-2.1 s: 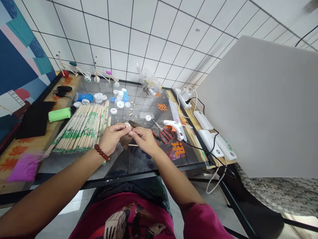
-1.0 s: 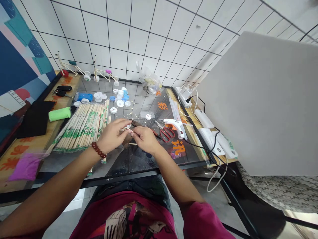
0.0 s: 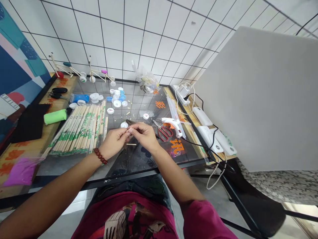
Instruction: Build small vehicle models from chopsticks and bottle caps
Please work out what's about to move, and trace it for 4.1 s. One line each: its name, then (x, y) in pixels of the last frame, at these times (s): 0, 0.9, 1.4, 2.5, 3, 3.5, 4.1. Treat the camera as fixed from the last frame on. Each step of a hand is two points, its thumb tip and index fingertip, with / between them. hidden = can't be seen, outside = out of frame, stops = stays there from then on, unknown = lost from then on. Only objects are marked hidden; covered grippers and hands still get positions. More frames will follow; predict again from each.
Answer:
bunch of short chopstick pieces: (129, 129) (116, 119) (126, 128) (130, 135) stops
short chopstick piece: (131, 144) (129, 144) (132, 130) hidden hidden hidden hidden
left hand: (133, 133)/(130, 140) (124, 120)/(122, 125) (133, 130)/(130, 135) (135, 134)/(135, 138) (136, 134)/(134, 137) stops
right hand: (128, 129)/(127, 130) (130, 145)/(131, 144) (130, 132)/(128, 131) (128, 129)/(126, 133) (125, 142)/(122, 126) (125, 149)/(122, 126) (123, 148)/(124, 122)

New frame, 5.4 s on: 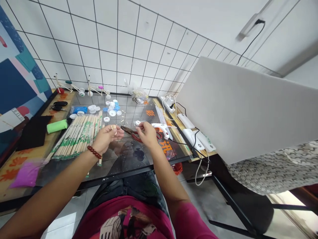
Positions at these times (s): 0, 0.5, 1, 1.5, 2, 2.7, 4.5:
bunch of short chopstick pieces: (114, 129) (109, 127) (111, 128) (108, 127) (112, 128) stops
red-handled pliers: (132, 133) (135, 129) (130, 117) (129, 109) (140, 113) stops
white hot glue gun: (162, 129) (162, 129) (162, 129) (162, 129) (162, 129) (162, 129) (165, 118)
left hand: (122, 128)/(121, 129) (113, 127)/(114, 125) (115, 128)/(117, 127) (112, 127)/(113, 125) (120, 127)/(119, 128) stops
right hand: (137, 128)/(138, 129) (135, 135)/(137, 133) (129, 124)/(131, 121) (129, 117)/(131, 114) (138, 116)/(139, 113) (153, 118)/(151, 116) (160, 124)/(163, 121)

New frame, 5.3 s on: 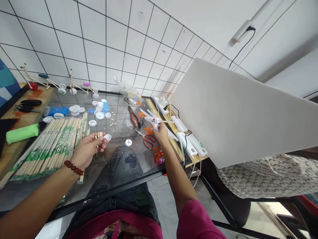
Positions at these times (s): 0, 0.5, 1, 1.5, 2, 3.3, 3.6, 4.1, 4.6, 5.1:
bunch of short chopstick pieces: (99, 137) (107, 138) (107, 139) (112, 142) hidden hidden hidden hidden hidden hidden
left hand: (105, 137)/(106, 135) (113, 141)/(111, 140) (112, 142)/(111, 140) (109, 138)/(108, 136) (107, 136)/(104, 133) (108, 136)/(107, 136) (107, 135)/(106, 136) (112, 142)/(109, 143) (111, 140)/(110, 142) (103, 141)/(103, 142)
right hand: (152, 128)/(156, 123) (137, 135)/(137, 131) (108, 138)/(108, 138) (111, 138)/(114, 138) (115, 138)/(113, 140) (113, 141)/(113, 144) (115, 139)/(113, 137) (114, 141)/(117, 146) (119, 136)/(117, 138) (127, 135)/(125, 135)

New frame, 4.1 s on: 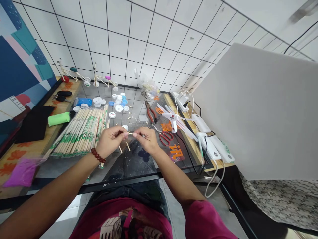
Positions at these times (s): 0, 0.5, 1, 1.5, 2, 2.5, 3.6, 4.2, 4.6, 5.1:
short chopstick piece: (130, 133) (131, 132) (123, 134) (125, 140) stops
white bottle cap with hole: (125, 127) (125, 127) (125, 127) (125, 127) (124, 128) (129, 126) (127, 134) stops
white bottle cap with green print: hidden hidden hidden hidden hidden hidden (97, 100) (97, 91) (94, 92) (106, 91)
left hand: (130, 134)/(127, 135) (131, 132)/(128, 134) (122, 132)/(121, 133) (122, 132)/(123, 130) (116, 123)/(116, 118) (122, 129)/(126, 126) (92, 98)/(95, 99) (98, 91)/(96, 92) (92, 91)/(94, 92) (107, 95)/(108, 97)
right hand: (133, 133)/(134, 138) (137, 129)/(135, 131) (144, 129)/(142, 129) (143, 136)/(144, 133) (122, 132)/(119, 126) (128, 123)/(125, 123) (144, 129)/(141, 129) (143, 129)/(140, 129) (142, 129)/(140, 130) (145, 127)/(142, 128)

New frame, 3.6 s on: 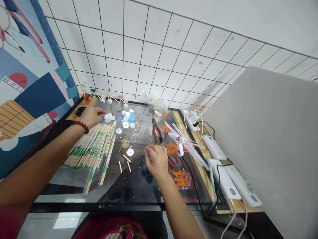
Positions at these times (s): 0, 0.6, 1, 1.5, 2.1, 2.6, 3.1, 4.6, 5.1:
white bottle cap with red print: (119, 131) (119, 131) (119, 131) (119, 131) (119, 131) (119, 131) (119, 131) (142, 146) (142, 145)
white bottle cap with green print: (107, 117) (109, 109) (106, 110) (116, 110) (126, 109) (117, 113) (117, 115) hidden hidden
left hand: (103, 116)/(106, 116) (109, 109)/(108, 110) (104, 109)/(106, 110) (117, 112)/(117, 113) (128, 108)/(127, 112) (118, 116)/(115, 115) (117, 116)/(117, 114) (127, 114)/(131, 115) (124, 111)/(125, 107)
right hand: (146, 150)/(143, 150) (146, 150)/(143, 150) (145, 150)/(142, 150) (147, 148)/(144, 148) (148, 147)/(145, 147) (149, 147)/(147, 147) (161, 148)/(158, 139) (144, 154)/(142, 145) (144, 155)/(141, 144)

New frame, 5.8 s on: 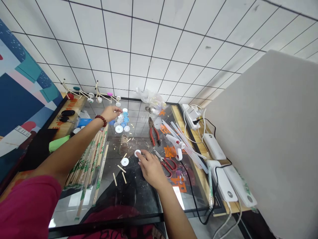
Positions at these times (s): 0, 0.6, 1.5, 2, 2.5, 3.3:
white bottle cap: hidden hidden (115, 109) (132, 151) (133, 158) (133, 158)
white bottle cap: hidden hidden (110, 114) (119, 129) (130, 147) (130, 147)
left hand: (121, 113)/(123, 113) (118, 118)/(120, 117) (116, 107)/(117, 110) (132, 157)/(139, 146) (123, 165)/(128, 156) (116, 138)/(117, 134)
right hand: (141, 162)/(136, 153) (141, 162)/(136, 153) (141, 162)/(138, 150) (139, 162)/(142, 144) (138, 162)/(141, 145) (139, 162)/(140, 147)

